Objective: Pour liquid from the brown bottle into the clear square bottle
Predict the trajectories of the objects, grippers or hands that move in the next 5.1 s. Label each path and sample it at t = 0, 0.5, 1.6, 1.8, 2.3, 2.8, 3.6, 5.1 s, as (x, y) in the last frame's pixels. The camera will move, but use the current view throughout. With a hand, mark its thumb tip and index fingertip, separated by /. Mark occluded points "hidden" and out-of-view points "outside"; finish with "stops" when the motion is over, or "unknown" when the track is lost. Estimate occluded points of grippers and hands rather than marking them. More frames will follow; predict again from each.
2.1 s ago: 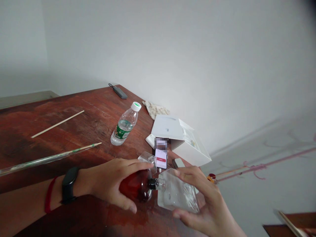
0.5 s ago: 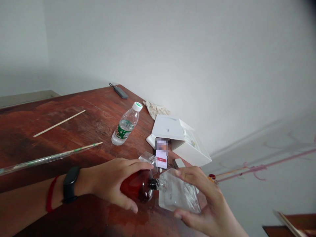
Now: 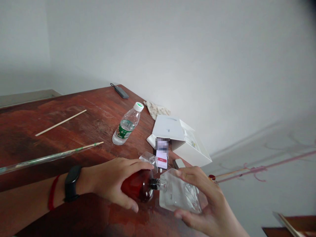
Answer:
brown round bottle: (139, 186) (139, 186) (139, 185) (138, 184) (138, 183) (136, 181) (137, 180) (134, 177)
clear square bottle: (179, 192) (179, 192) (179, 191) (178, 189) (178, 187) (174, 183) (174, 183) (172, 177)
left hand: (138, 215)/(154, 169) (139, 215)/(154, 170) (139, 215)/(151, 169) (138, 214)/(151, 168) (138, 213)/(150, 169) (135, 212)/(148, 168) (141, 192)/(147, 171) (140, 183)/(147, 168)
right hand: (172, 214)/(175, 177) (172, 213)/(175, 176) (171, 213)/(173, 175) (170, 211)/(171, 174) (170, 209)/(170, 173) (166, 205)/(164, 167) (165, 202)/(163, 170) (162, 193)/(159, 163)

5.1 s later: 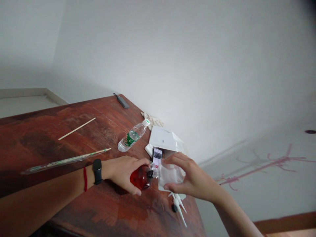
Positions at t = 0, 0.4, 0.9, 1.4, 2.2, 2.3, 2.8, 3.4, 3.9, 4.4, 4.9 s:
brown round bottle: (141, 177) (141, 177) hidden hidden hidden (141, 176) (140, 176) (138, 170) (133, 168) (137, 165) (135, 165)
clear square bottle: (170, 176) (170, 174) (169, 173) (168, 172) (167, 171) (168, 171) (165, 180) (153, 187) (150, 184) (149, 182) (144, 190)
right hand: (164, 187)/(161, 167) (164, 186)/(160, 164) (165, 184)/(160, 164) (163, 185)/(157, 162) (163, 184)/(156, 163) (164, 184)/(157, 163) (162, 188)/(166, 160) (155, 202)/(155, 175) (144, 210)/(151, 175) (144, 207)/(150, 173) (145, 216)/(142, 177)

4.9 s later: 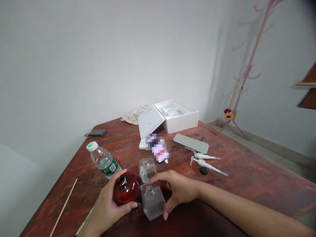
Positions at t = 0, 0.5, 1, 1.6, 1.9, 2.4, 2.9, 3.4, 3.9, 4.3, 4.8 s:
left hand: (134, 202)/(125, 172) (127, 202)/(125, 171) (101, 187)/(117, 165) (115, 178)/(119, 171) (115, 178)/(120, 175) (115, 179)/(123, 176) (114, 179)/(126, 172) (110, 182)/(128, 175) (109, 181)/(129, 173) (111, 179)/(129, 173) (111, 178)/(128, 172)
right hand: (166, 232)/(146, 188) (169, 231)/(146, 188) (171, 232)/(149, 189) (172, 227)/(151, 190) (167, 218)/(152, 189) (166, 213)/(152, 186) (167, 213)/(153, 186) (168, 217)/(152, 186) (168, 217)/(148, 184) (166, 214)/(147, 185) (163, 201)/(147, 180)

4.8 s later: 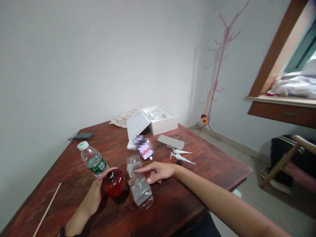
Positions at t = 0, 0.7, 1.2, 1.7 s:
left hand: (101, 172)/(117, 168) (101, 174)/(117, 172) (100, 175)/(117, 171) (98, 182)/(117, 170)
right hand: (146, 186)/(133, 174) (147, 183)/(136, 175) (150, 154)/(140, 173) (148, 150)/(147, 148)

